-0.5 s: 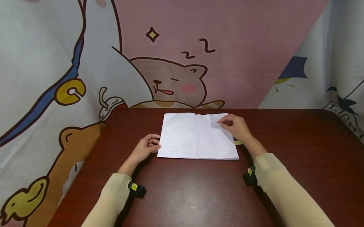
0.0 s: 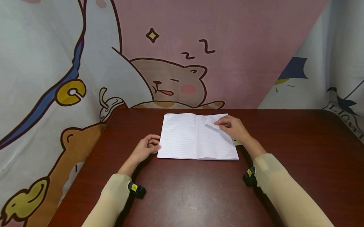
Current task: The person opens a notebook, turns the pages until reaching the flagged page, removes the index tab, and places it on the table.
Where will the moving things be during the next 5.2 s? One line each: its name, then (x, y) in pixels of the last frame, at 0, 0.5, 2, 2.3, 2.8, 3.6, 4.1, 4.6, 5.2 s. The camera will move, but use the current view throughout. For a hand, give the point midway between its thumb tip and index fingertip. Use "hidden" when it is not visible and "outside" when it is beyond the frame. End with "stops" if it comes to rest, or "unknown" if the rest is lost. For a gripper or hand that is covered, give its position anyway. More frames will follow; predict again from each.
right hand: (221, 125) (220, 127) (211, 129) (209, 130) (204, 131) (196, 135) (192, 137) (191, 136) (189, 139)

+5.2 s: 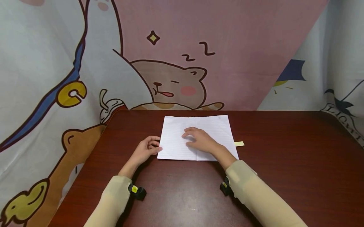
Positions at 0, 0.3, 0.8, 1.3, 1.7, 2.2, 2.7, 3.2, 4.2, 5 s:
right hand: (189, 140) (198, 136) (215, 130) (225, 125) (228, 123) (229, 122) (229, 123) (231, 120) (222, 126) (219, 128)

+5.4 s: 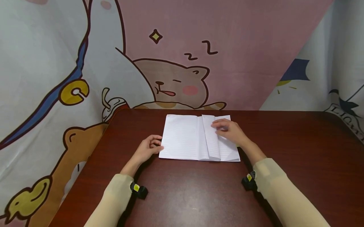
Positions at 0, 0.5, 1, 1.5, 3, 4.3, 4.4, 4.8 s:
right hand: (218, 129) (215, 129) (211, 131) (208, 132) (199, 138) (211, 131) (213, 130) (219, 128)

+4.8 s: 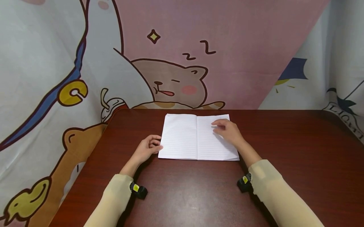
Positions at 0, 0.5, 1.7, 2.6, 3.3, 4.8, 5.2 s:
right hand: (218, 127) (225, 125) (229, 122) (229, 126) (232, 121) (215, 130) (216, 130)

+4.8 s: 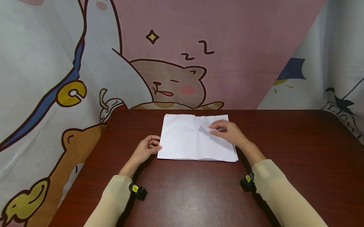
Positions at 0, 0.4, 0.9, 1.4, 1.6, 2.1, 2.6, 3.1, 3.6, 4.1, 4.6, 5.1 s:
right hand: (214, 130) (216, 130) (214, 130) (211, 130) (210, 130) (207, 130) (199, 131) (191, 134) (187, 136) (186, 141) (187, 142) (200, 135)

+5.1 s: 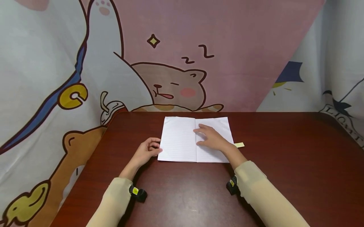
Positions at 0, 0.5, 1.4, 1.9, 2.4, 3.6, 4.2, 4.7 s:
right hand: (200, 137) (219, 130) (229, 123) (229, 123) (230, 125) (226, 123) (216, 130) (214, 131)

